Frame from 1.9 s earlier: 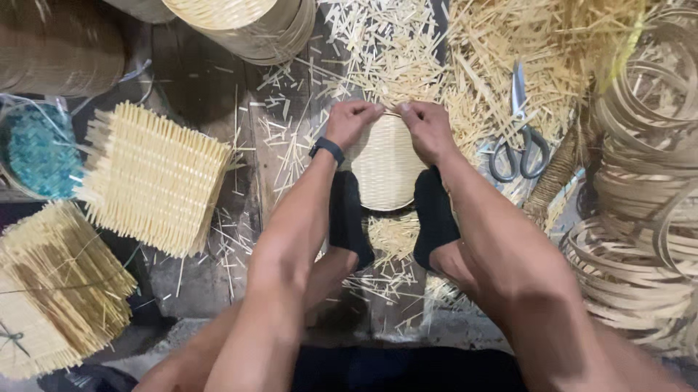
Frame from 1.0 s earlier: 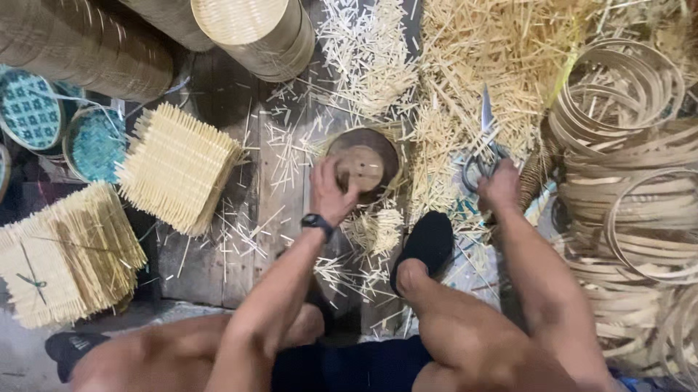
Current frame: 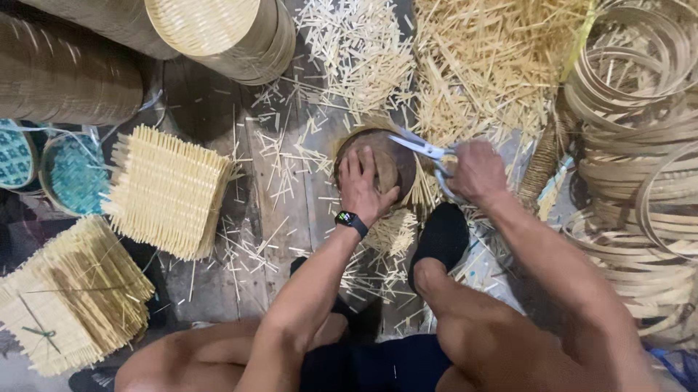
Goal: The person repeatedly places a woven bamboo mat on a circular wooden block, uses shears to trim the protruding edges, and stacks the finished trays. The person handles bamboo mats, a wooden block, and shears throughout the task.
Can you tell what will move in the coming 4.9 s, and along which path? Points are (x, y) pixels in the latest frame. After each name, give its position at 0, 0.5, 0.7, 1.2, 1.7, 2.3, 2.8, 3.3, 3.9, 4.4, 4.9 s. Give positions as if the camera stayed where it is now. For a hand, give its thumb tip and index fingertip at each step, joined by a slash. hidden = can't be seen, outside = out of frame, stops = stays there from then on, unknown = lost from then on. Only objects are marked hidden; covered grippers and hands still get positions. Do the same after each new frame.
metal shears: (438, 157) (450, 154) (444, 152) (446, 152) (425, 150) (437, 148) (425, 143) (439, 144) (501, 117) (487, 118) (487, 118)
round wooden block: (375, 167) (379, 172) (380, 175) (377, 175) (374, 175) (374, 174) (377, 170) (373, 172) (382, 179) (388, 184) (388, 175)
round woven bamboo tray: (376, 164) (380, 167) (380, 170) (377, 170) (372, 172) (372, 169) (374, 165) (370, 168) (382, 175) (391, 179) (388, 172)
left hand: (395, 193)/(367, 147) (375, 202)/(391, 153) (368, 198)/(404, 162) (382, 200)/(381, 148) (395, 195)/(364, 149) (385, 203)/(375, 144) (393, 200)/(377, 144) (380, 210)/(392, 157) (366, 144)/(366, 144) (370, 138)/(366, 134) (352, 170)/(348, 170)
right hand: (449, 169)/(468, 157) (451, 167)/(476, 155) (455, 161)/(468, 148) (449, 167)/(471, 150) (453, 162)/(463, 146) (442, 165)/(467, 146) (448, 154)/(464, 144) (442, 159)/(462, 146) (481, 149)/(507, 129) (422, 170)/(428, 172) (427, 180)/(430, 184)

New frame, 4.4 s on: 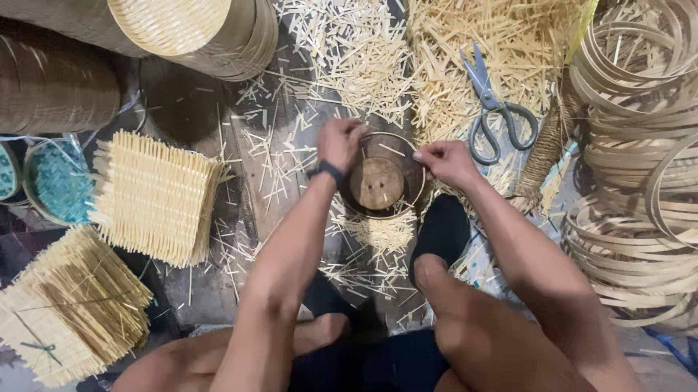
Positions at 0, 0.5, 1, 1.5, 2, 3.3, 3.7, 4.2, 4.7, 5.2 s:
round wooden block: (382, 176) (382, 167) (374, 155) (411, 178) (478, 149) (375, 158) (337, 159) (337, 159) hidden hidden
round woven bamboo tray: (383, 175) (384, 165) (375, 153) (376, 153) (346, 145) outside stops
woven bamboo mat: (154, 197) (154, 197) (154, 197) (154, 197) (154, 197) (154, 197) (131, 186) (169, 155) (364, 169) (374, 169)
left hand: (361, 128)/(357, 124) (344, 163)/(341, 162) (352, 180)/(355, 181) (338, 147)/(350, 156) (376, 182)/(375, 163) (341, 143)/(334, 133) (183, 181)/(151, 160) (212, 192)/(209, 188) (326, 181)/(314, 180) (314, 179)/(298, 170)
right hand: (417, 161)/(423, 162) (423, 170)/(426, 175) (407, 173)/(414, 175) (424, 182)/(420, 150) (457, 163)/(496, 118) (426, 128)/(409, 134) (404, 165)/(404, 168) (394, 154)/(385, 154) (410, 173)/(416, 163) (621, 79)/(637, 64)

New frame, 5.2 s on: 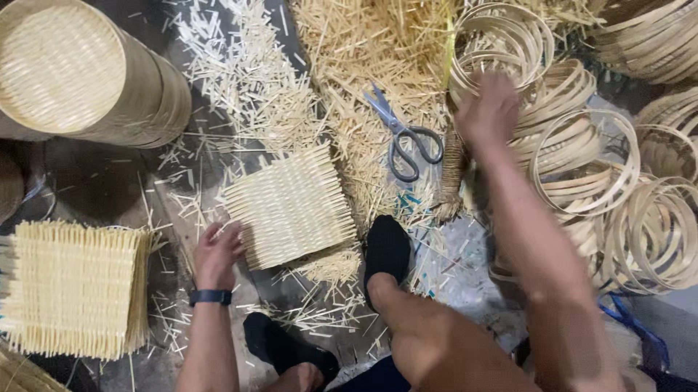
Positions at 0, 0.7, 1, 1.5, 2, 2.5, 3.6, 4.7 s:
thin bamboo hoop: (496, 54) (287, 240) (279, 263) (316, 299) (315, 307) (280, 258) (288, 210) (295, 204)
left hand: (238, 229)/(221, 224) (205, 202)/(241, 194) (202, 238)/(228, 230) (232, 249)/(246, 250) (233, 236)/(265, 263) (202, 224)/(203, 251) (251, 223)/(241, 212) (258, 217)/(251, 217)
right hand: (463, 97)/(469, 84) (378, 253)/(351, 250) (263, 240)/(247, 200) (265, 261)/(273, 250) (260, 284)/(270, 256) (304, 214)/(298, 227) (324, 193)/(326, 186) (326, 184)/(329, 181)

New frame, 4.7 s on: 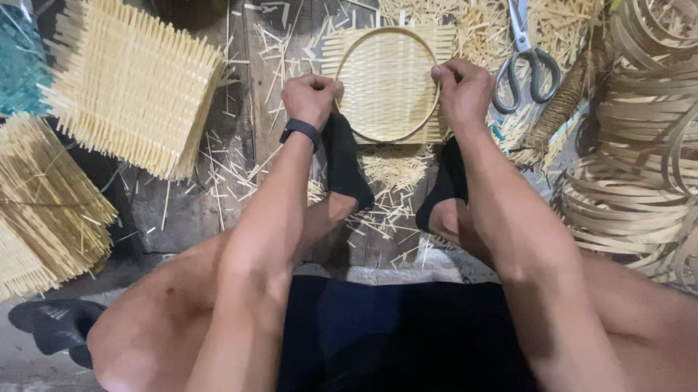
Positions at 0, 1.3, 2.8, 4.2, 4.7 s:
woven bamboo mat: (387, 85) (387, 85) (387, 85) (399, 92) (412, 86)
thin bamboo hoop: (387, 84) (390, 79) (381, 89) (395, 94) (408, 87)
left hand: (338, 86)/(330, 85) (382, 24)/(381, 24) (378, 29)/(375, 37) (359, 57)/(354, 61) (367, 60)/(348, 55)
right hand: (437, 69)/(441, 68) (380, 134)/(387, 139) (391, 135)/(391, 147) (394, 26)/(401, 30) (457, 23)/(444, 62)

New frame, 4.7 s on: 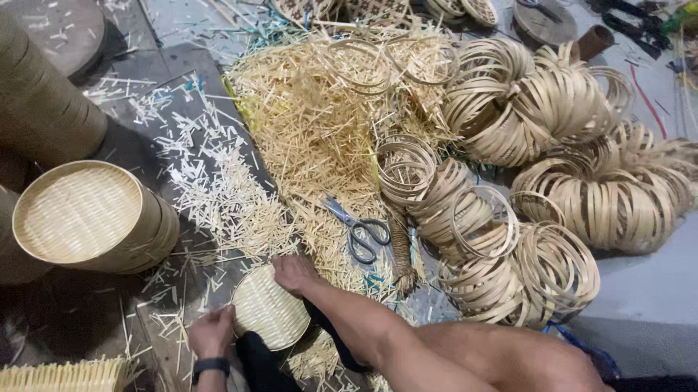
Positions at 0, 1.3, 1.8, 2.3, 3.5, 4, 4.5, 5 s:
metal shears: (359, 229) (359, 229) (337, 240) (335, 243) (312, 286) (303, 283) (308, 279) (314, 284)
round wooden block: hidden (280, 318) (267, 334) (254, 329) (258, 339) (259, 339) (251, 345) (247, 345)
woven bamboo mat: (272, 306) hidden (263, 335) (239, 332) (246, 343) (247, 344) (238, 350) (234, 350)
thin bamboo hoop: (272, 306) hidden (269, 334) (252, 329) (256, 339) (258, 338) (251, 345) (247, 345)
left hand: (233, 307)/(217, 312) (196, 346)/(181, 343) (296, 333)/(246, 314) (287, 344)/(244, 313) (281, 366)/(253, 317) (288, 358)/(244, 319) (270, 368)/(246, 319) (279, 350)/(223, 329)
right hand: (271, 258)/(282, 279) (276, 351)/(250, 316) (335, 272)/(343, 242) (343, 273)/(344, 254) (315, 294)/(320, 273) (314, 291)/(318, 270) (317, 286)/(324, 272) (313, 297)/(321, 275)

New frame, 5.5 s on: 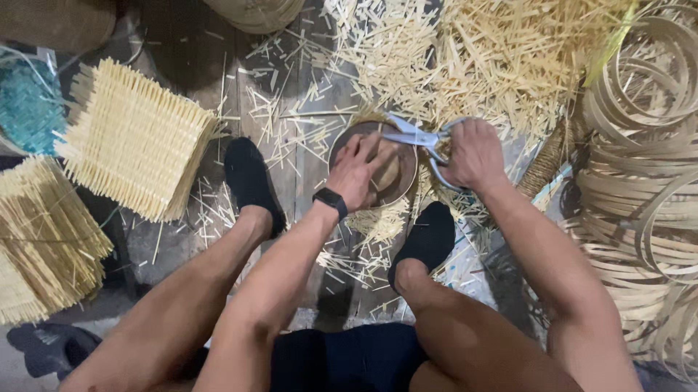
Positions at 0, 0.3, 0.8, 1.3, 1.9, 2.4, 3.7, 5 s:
metal shears: (431, 142) (441, 138) (429, 136) (492, 113) stops
round wooden block: (374, 164) (375, 162) (373, 167) (379, 170) (386, 165) (388, 162) (492, 155) (487, 155)
woven bamboo mat: (374, 162) (375, 161) (373, 165) (379, 168) (386, 164) (387, 164) (359, 155) (346, 13)
thin bamboo hoop: (374, 163) (375, 162) (373, 165) (379, 168) (386, 164) (387, 164) (359, 155) (346, 13)
left hand: (373, 193)/(396, 143) (399, 190)/(380, 132) (375, 202)/(400, 151) (392, 133)/(392, 122) (351, 138)/(343, 139) (345, 153)/(348, 153) (320, 122)/(319, 134) (313, 94)/(331, 81)
right hand: (442, 158)/(466, 134) (445, 155)/(470, 140) (442, 149)/(464, 140) (428, 168)/(435, 160) (421, 180)/(426, 176) (425, 180)/(424, 183) (474, 161)/(518, 132) (465, 161)/(509, 128)

